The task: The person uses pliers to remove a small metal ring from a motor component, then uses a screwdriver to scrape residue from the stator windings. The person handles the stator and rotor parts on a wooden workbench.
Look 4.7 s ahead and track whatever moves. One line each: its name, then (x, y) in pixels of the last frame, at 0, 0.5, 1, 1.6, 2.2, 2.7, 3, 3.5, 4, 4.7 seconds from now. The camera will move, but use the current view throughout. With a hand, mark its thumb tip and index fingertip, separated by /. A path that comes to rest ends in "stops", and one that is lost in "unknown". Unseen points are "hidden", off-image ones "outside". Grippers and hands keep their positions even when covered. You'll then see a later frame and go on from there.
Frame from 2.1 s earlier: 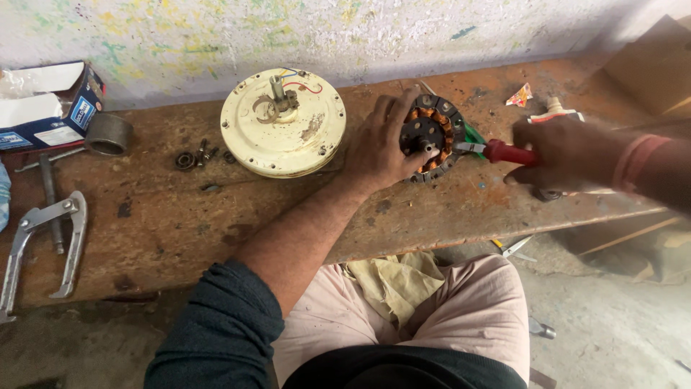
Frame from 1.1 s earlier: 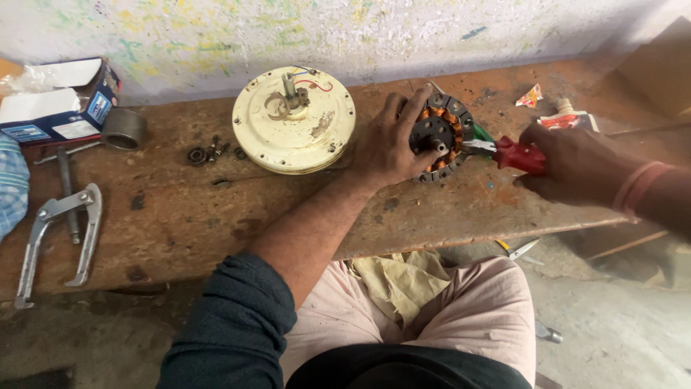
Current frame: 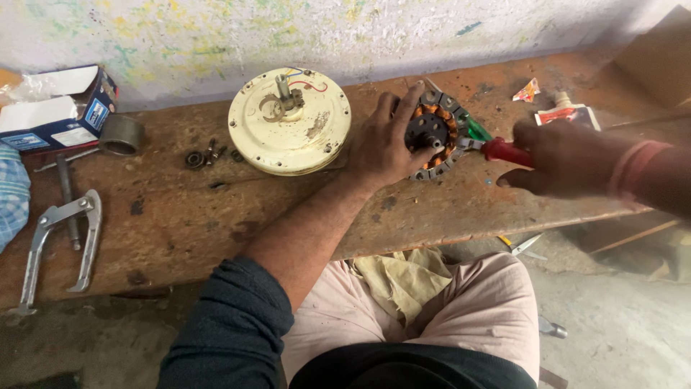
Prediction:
red-handled pliers: (510, 152) (505, 156) (514, 151) (514, 152) (510, 155) (511, 152) (513, 153) (498, 166) (509, 162) (499, 166)
right hand: (504, 185)/(515, 158) (515, 175)/(527, 163) (513, 173)/(528, 148) (515, 178)/(511, 162) (498, 184)/(518, 160) (512, 164)/(519, 140) (508, 177)/(510, 160) (490, 191)/(488, 165) (513, 194)/(502, 162) (493, 194)/(490, 163)

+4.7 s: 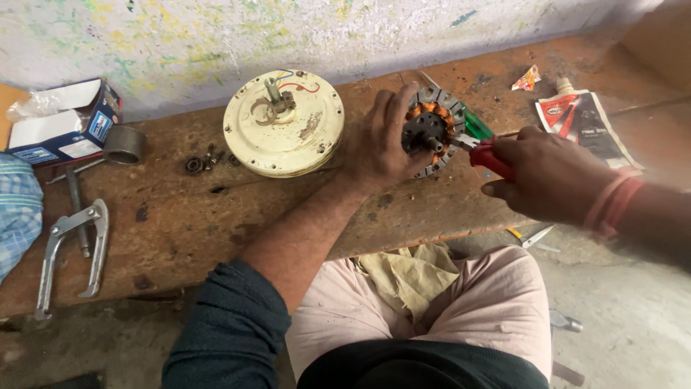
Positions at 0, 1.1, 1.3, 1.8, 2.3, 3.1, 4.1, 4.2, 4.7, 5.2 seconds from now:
red-handled pliers: (494, 160) (509, 147) (500, 150) (504, 154) (502, 153) (573, 125) (568, 130) stops
green-handled screwdriver: (463, 110) (463, 110) (463, 110) (463, 110) (463, 110) (463, 110) (522, 103) (535, 133) (520, 132) (490, 136)
left hand: (437, 143)/(414, 84) (425, 145)/(407, 83) (434, 146)/(413, 81) (432, 146)/(416, 84) (430, 146)/(417, 86) (431, 143)/(408, 83) (426, 137)/(397, 79) stops
right hand: (488, 190)/(485, 158) (501, 162)/(515, 145) (494, 170)/(487, 155) (501, 180)/(491, 152) (500, 174)/(494, 149) (558, 135)/(551, 124) (538, 128)/(537, 99) (549, 151)/(546, 119) (541, 163)/(524, 122) (491, 150)/(490, 136)

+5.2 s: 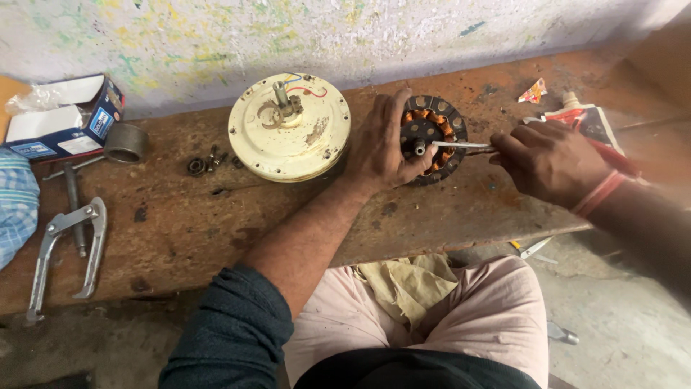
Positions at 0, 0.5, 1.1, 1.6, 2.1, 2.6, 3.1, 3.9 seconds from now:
red-handled pliers: (578, 144) (576, 145) (574, 147) (577, 137) (527, 164) (510, 172) (506, 176) (518, 162)
green-handled screwdriver: (499, 147) (545, 115) (495, 159) stops
left hand: (430, 145)/(407, 89) (444, 152)/(408, 88) (448, 151)/(427, 81) (443, 145)/(411, 81) (436, 149)/(420, 90) stops
right hand: (497, 160)/(497, 146) (527, 133)/(530, 120) (541, 169)/(551, 147) (583, 167)/(580, 140) (525, 183)/(519, 164) (506, 195)/(518, 179) (496, 200)/(508, 193) (511, 186)/(511, 174)

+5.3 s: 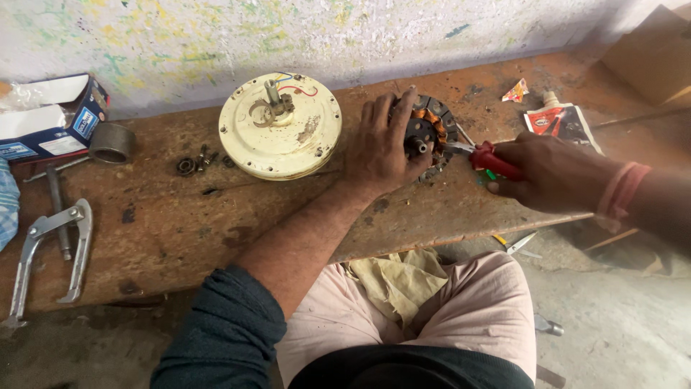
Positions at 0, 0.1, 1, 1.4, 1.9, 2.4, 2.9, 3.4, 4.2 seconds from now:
right hand: (490, 190)/(495, 173) (491, 188)/(493, 168) (503, 167)/(521, 150) (484, 188)/(487, 175) (486, 190)/(481, 167) (501, 176)/(503, 161) (495, 173)/(511, 152) (482, 192)/(482, 168) (476, 189)/(484, 183)

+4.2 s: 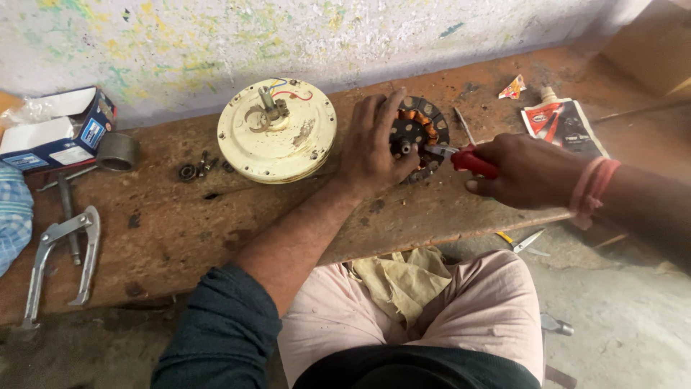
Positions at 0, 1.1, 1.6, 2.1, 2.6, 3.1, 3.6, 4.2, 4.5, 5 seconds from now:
red-handled pliers: (476, 163) (491, 165) (539, 140) (553, 145) (553, 145) (553, 145) (553, 145) (553, 145) (553, 145) (544, 141)
green-handled screwdriver: (477, 152) (477, 152) (477, 152) (501, 121) (521, 158) (474, 147) (474, 143) (480, 139) (470, 150) (467, 150)
left hand: (413, 148)/(401, 91) (408, 147)/(393, 90) (409, 146)/(396, 89) (407, 144)/(394, 88) (406, 146)/(396, 88) (406, 149)/(394, 91) (413, 151)/(397, 94) (414, 128)/(371, 89) (424, 132)/(405, 86) (423, 140)/(402, 88)
right hand: (471, 187)/(480, 181) (479, 189)/(488, 169) (529, 158)/(533, 136) (495, 146)/(503, 128) (542, 185)/(552, 167) (499, 153)/(493, 138) (489, 144)/(489, 133) (492, 150)/(486, 138) (481, 156)/(474, 146) (536, 150)/(554, 138)

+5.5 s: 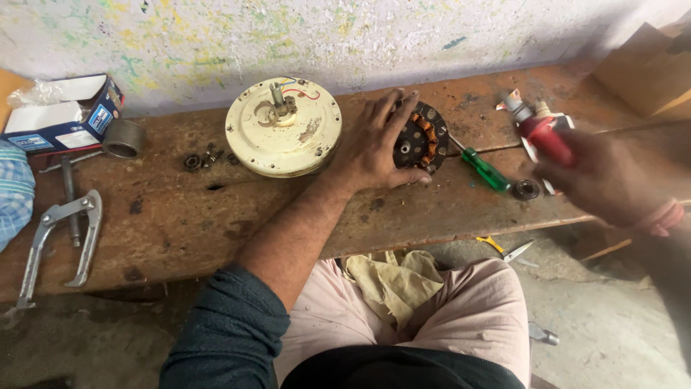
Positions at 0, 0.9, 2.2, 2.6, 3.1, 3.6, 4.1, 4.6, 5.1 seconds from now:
red-handled pliers: (546, 140) (494, 165) (483, 161) (488, 166) (488, 158) (491, 159) (493, 165) (490, 167) (484, 164)
right hand: (532, 165)/(539, 152) (490, 192)/(494, 175) (479, 188)/(487, 179) (491, 187)/(478, 175) (488, 184)/(492, 183) (495, 179)/(501, 162) (495, 180)/(502, 165) (482, 193)/(477, 173) (479, 190)/(494, 166)

